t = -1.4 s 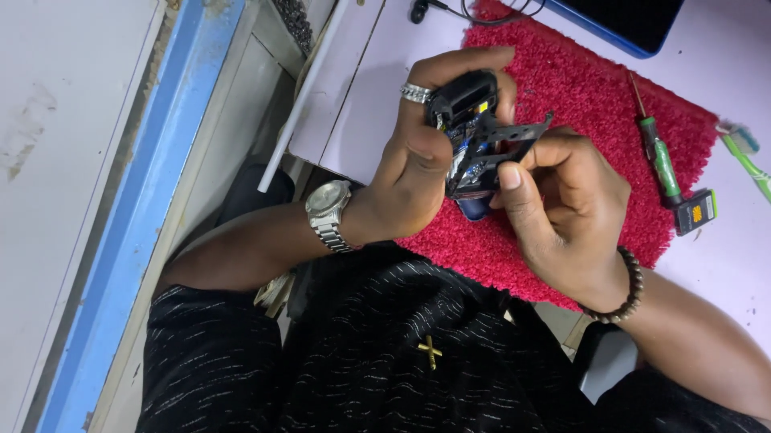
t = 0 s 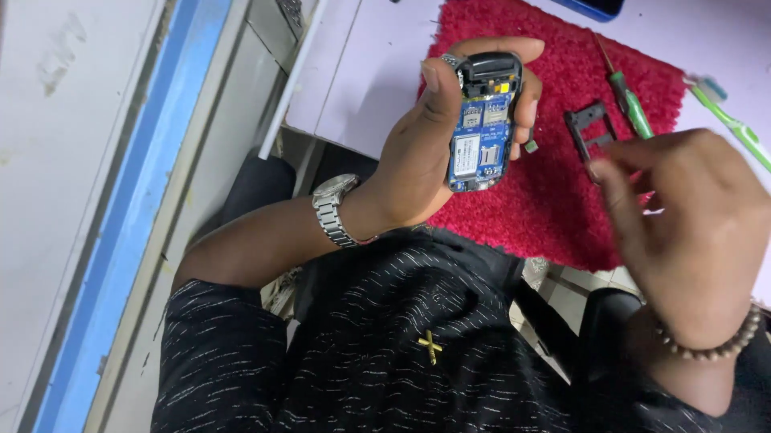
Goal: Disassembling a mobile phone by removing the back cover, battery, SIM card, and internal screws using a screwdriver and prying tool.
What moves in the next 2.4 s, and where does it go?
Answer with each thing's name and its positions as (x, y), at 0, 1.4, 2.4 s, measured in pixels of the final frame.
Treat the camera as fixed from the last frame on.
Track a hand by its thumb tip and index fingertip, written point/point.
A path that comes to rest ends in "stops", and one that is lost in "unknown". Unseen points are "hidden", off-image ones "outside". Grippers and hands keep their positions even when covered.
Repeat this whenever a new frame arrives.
small black phone with exposed blue circuit board: (484, 123) (506, 129) (496, 126)
left hand: (435, 73)/(538, 53) (486, 114)/(546, 69) (473, 99)/(539, 56)
right hand: (593, 158)/(615, 159) (486, 188)/(498, 181) (490, 175)/(497, 184)

